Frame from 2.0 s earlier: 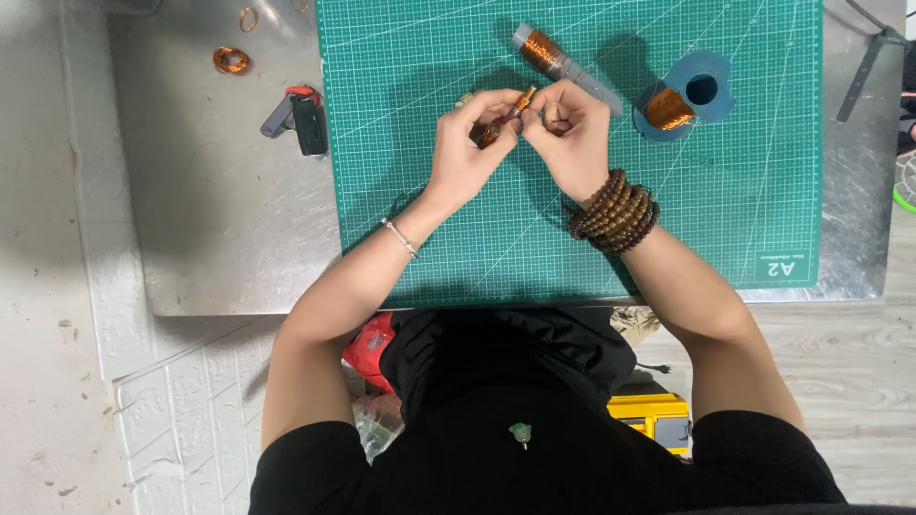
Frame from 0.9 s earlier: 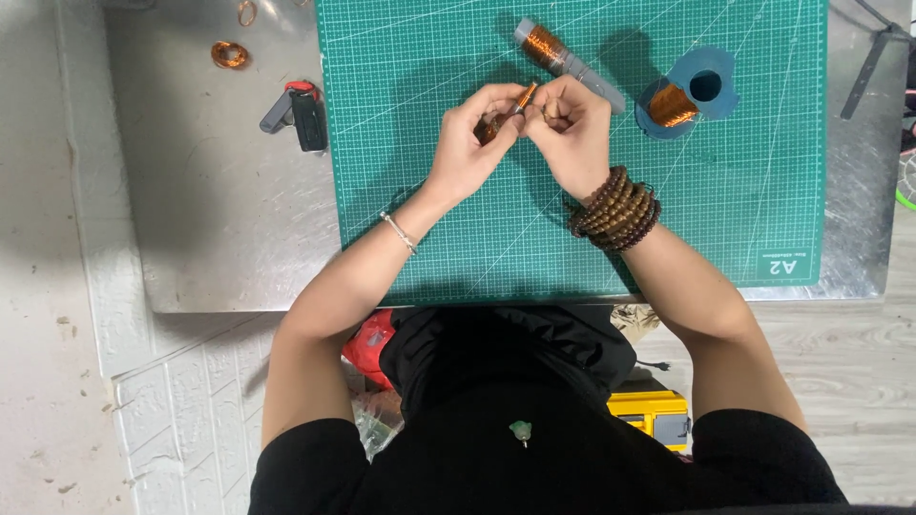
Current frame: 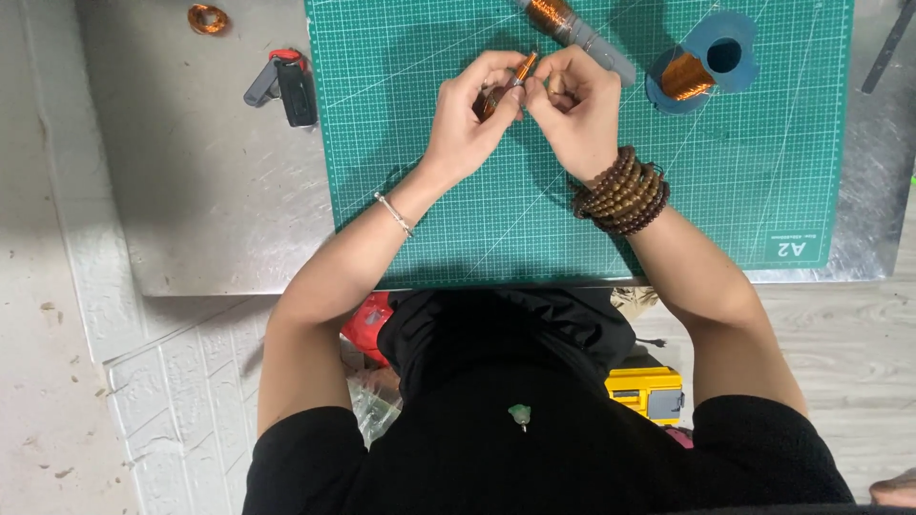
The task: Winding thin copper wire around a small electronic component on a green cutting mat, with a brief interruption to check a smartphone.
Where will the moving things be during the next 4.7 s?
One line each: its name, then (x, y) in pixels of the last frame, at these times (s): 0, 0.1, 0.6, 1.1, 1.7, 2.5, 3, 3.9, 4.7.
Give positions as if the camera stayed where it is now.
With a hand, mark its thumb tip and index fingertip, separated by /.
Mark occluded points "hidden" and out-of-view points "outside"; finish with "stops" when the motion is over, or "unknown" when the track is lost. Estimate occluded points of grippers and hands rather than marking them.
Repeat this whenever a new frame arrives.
small copper-wound ring coil: (508, 86) (508, 88) (507, 87) (502, 99) (497, 104) (479, 91) (484, 94) (488, 97) (485, 106)
left hand: (523, 90)/(530, 66) (523, 90)/(530, 66) (521, 89)/(533, 66) (523, 96)/(518, 82) (517, 102)/(512, 89) (499, 84)/(497, 87) (505, 90)/(501, 86) (509, 96)/(506, 91) (506, 106)/(503, 93)
right hand: (529, 77)/(538, 89) (530, 79)/(539, 89) (529, 82)/(540, 93) (534, 97)/(538, 107) (564, 72)/(575, 80) (602, 42)/(610, 42) (538, 78)/(535, 72) (568, 75)/(576, 85) (575, 72)/(587, 86)

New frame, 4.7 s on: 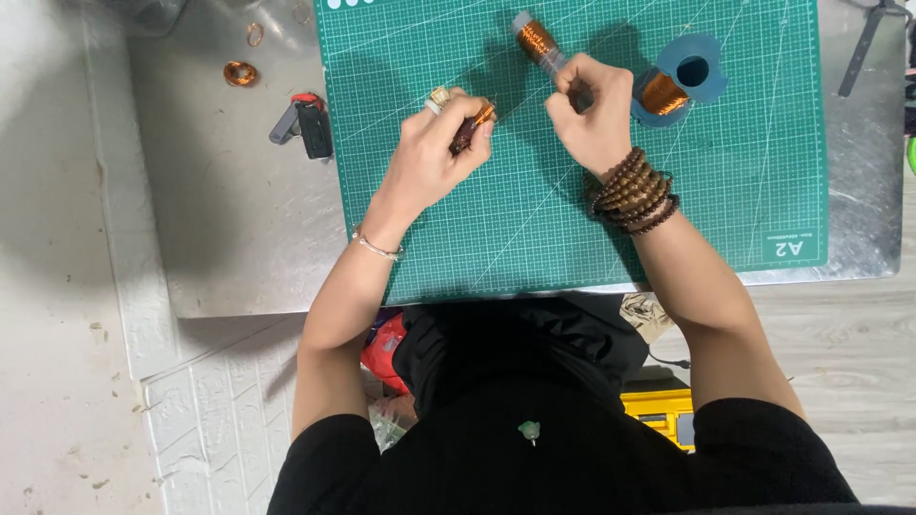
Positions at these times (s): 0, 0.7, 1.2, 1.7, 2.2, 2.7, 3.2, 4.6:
small copper-wound ring coil: (472, 126) (471, 136) (461, 136) (420, 149) (381, 166) (330, 165) (298, 159) (470, 104)
grey tube wound with copper wire: (552, 60) (552, 60) (562, 77) (550, 112) (555, 130) (562, 145) (575, 112) (575, 112)
left hand: (490, 125)/(488, 115) (490, 135)/(487, 120) (480, 135)/(474, 121) (440, 144)/(433, 132) (401, 157)/(393, 148) (349, 151)/(343, 150) (320, 148)/(313, 143) (473, 93)/(489, 80)
right hand: (555, 94)/(567, 105) (572, 77)/(581, 90) (583, 72)/(587, 83) (587, 66)/(595, 78) (580, 66)/(589, 80) (582, 62)/(590, 78) (580, 61)/(588, 77) (485, 96)/(488, 101)

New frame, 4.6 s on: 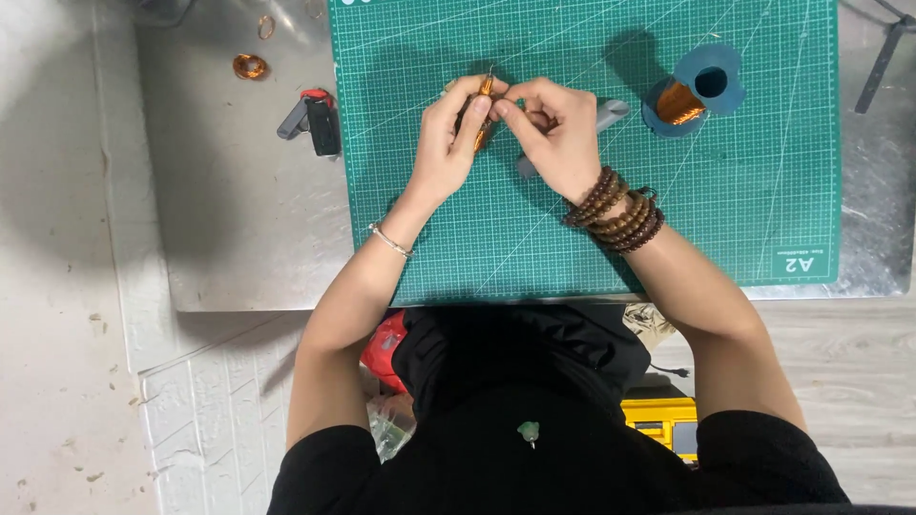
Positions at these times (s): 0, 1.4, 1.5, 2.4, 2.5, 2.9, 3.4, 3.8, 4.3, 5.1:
small copper-wound ring coil: (484, 110) (485, 110) (485, 109) (470, 109) (469, 109) (469, 108) (472, 106) (471, 103) (460, 106) (458, 107)
left hand: (487, 100)/(504, 87) (490, 103)/(499, 96) (490, 102)/(499, 96) (486, 110)/(486, 89) (484, 111)/(485, 89) (483, 109)/(488, 90) (482, 105)/(490, 87) (484, 105)/(486, 86) (480, 105)/(476, 86) (477, 105)/(484, 91)
right hand: (499, 102)/(501, 108) (499, 101)/(501, 109) (499, 100)/(501, 110) (507, 103)/(508, 111) (506, 103)/(508, 111) (506, 102)/(507, 111) (502, 102)/(505, 110) (500, 105)/(501, 111) (495, 125)/(492, 122) (499, 113)/(498, 117)

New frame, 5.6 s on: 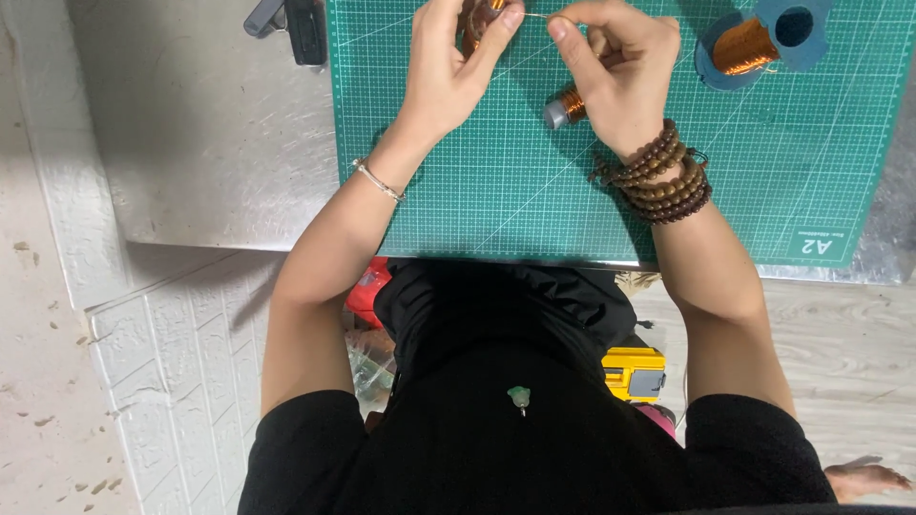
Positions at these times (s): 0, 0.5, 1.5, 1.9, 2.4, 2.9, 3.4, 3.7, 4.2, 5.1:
small copper-wound ring coil: (484, 17) (469, 18) (473, 27) (485, 11) (501, 10) (512, 19) (504, 30) (499, 34) (491, 38) (478, 55)
left hand: (517, 9)/outside (501, 3)/(517, 9) (511, 6)/(515, 19) (512, 3)/outside (525, 10)/(529, 22) (528, 24)/(538, 22) (527, 25)/(535, 5) (525, 26)/(533, 30) (527, 27)/(531, 24) (518, 34)/(505, 55)
right hand: (557, 22)/(554, 30) (575, 3)/(573, 25) outside/(598, 32) (569, 4)/outside (539, 15)/(532, 9) (547, 16)/(547, 11) (552, 14)/(547, 10) (553, 23)/(548, 24) (545, 42)/(543, 39) (540, 50)/(605, 83)

